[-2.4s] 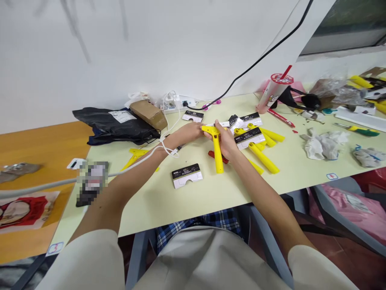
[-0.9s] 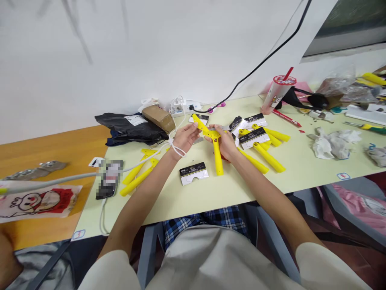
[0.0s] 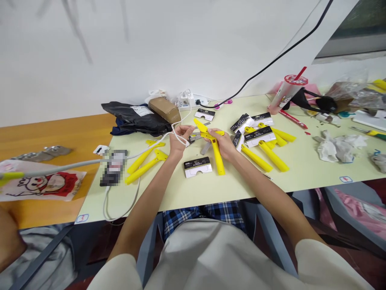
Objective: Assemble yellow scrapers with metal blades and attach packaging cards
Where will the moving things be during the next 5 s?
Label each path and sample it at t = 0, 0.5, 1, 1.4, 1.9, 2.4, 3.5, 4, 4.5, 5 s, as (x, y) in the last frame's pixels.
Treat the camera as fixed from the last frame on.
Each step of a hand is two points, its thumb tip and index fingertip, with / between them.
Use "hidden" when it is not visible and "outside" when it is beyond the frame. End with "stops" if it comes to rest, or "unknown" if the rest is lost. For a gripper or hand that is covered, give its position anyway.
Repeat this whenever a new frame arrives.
yellow scraper: (216, 150) (213, 151) (212, 153) (212, 155) (211, 155) (211, 156) (215, 153) (212, 140) (214, 140) (217, 138)
left hand: (196, 126)/(191, 131) (199, 129)/(192, 135) (203, 133)/(197, 137) (207, 137)/(201, 140) (206, 136)/(199, 138) (205, 136)/(201, 137) (200, 142)/(205, 140) (192, 133)/(195, 127) (195, 135)/(199, 131) (199, 134)/(199, 127)
right hand: (206, 130)/(211, 132) (204, 130)/(205, 134) (203, 134)/(204, 133) (203, 132)/(204, 134) (202, 132)/(201, 136) (202, 133)/(203, 135) (207, 129)/(204, 131) (206, 130)/(204, 131) (207, 130)/(206, 129) (212, 127)/(210, 126)

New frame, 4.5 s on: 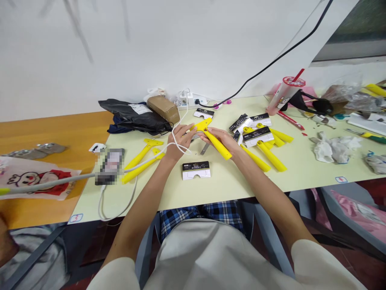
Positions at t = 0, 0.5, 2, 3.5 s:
yellow scraper: (213, 139) (216, 137) (216, 136) (207, 150)
right hand: (206, 129)/(205, 128) (211, 126)/(209, 125) (212, 126)/(210, 125) (195, 135)/(203, 142)

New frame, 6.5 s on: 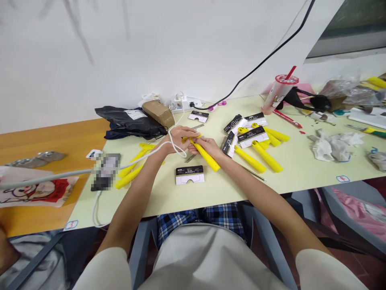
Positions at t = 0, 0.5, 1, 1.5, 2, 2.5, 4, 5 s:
yellow scraper: (203, 151) (205, 151) (204, 148) (206, 148) (203, 141) hidden (180, 152) (179, 155)
thin metal blade: (190, 158) (190, 158) (190, 158) hidden hidden hidden (197, 131) (195, 131)
left hand: (191, 141)/(201, 135) (192, 146)/(202, 137) (192, 138)/(197, 127) (201, 141)/(204, 131) (213, 138)/(207, 130) unknown

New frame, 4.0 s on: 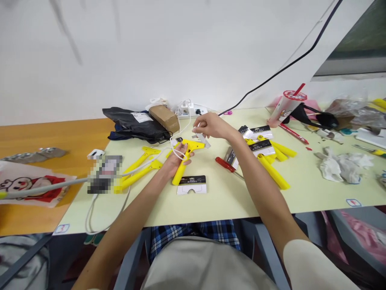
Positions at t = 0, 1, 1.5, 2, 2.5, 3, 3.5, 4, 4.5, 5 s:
thin metal blade: (203, 140) (199, 140) (200, 139) (198, 144) (190, 141) stops
right hand: (192, 132)/(196, 133) (191, 132)/(194, 134) (193, 133)/(196, 134) (188, 140)/(192, 139) (185, 138)/(197, 143) (186, 139)/(188, 141) (187, 140)/(189, 141) (189, 139)/(189, 141) (192, 138)/(192, 142) (191, 136)/(193, 139)

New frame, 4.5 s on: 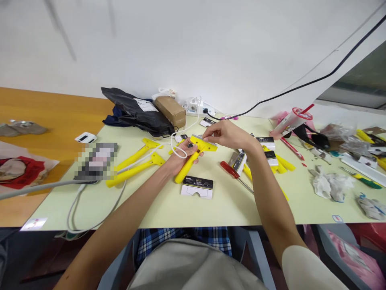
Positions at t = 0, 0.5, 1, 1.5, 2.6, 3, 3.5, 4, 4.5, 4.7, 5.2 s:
yellow scraper: (191, 160) (191, 160) (186, 156) (187, 157) (184, 154) stops
left hand: (200, 147)/(197, 143) (199, 146)/(195, 142) (193, 142)/(185, 141) (194, 145)/(186, 141) (190, 139)/(183, 139) (191, 139)/(184, 140) (192, 140)/(185, 140) (192, 139)/(184, 140) (191, 138)/(183, 140) (191, 138)/(183, 139) (193, 140)/(184, 140)
right hand: (207, 139)/(205, 143) (206, 137)/(206, 140) (88, 274)/(82, 286) (88, 284)/outside (209, 139)/(207, 139) (210, 138)/(207, 139) (206, 129)/(203, 129) (200, 130)/(199, 132) (198, 137)/(197, 137) (198, 138)/(198, 135) (198, 140)/(199, 133)

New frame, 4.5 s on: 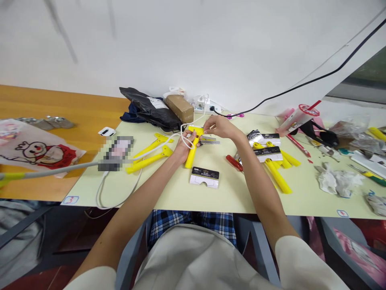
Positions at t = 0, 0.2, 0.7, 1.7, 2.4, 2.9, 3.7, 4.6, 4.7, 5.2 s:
red-handled screwdriver: (240, 168) (240, 168) (240, 168) (244, 168) (216, 99) (218, 104) stops
right hand: (206, 132)/(205, 132) (205, 132)/(205, 130) (205, 134)/(206, 128) (229, 157)/(232, 156) (221, 88)/(219, 69) (224, 89)/(222, 72) (222, 89)/(219, 70) (223, 89)/(219, 71) (222, 89)/(218, 71) (224, 88)/(221, 69)

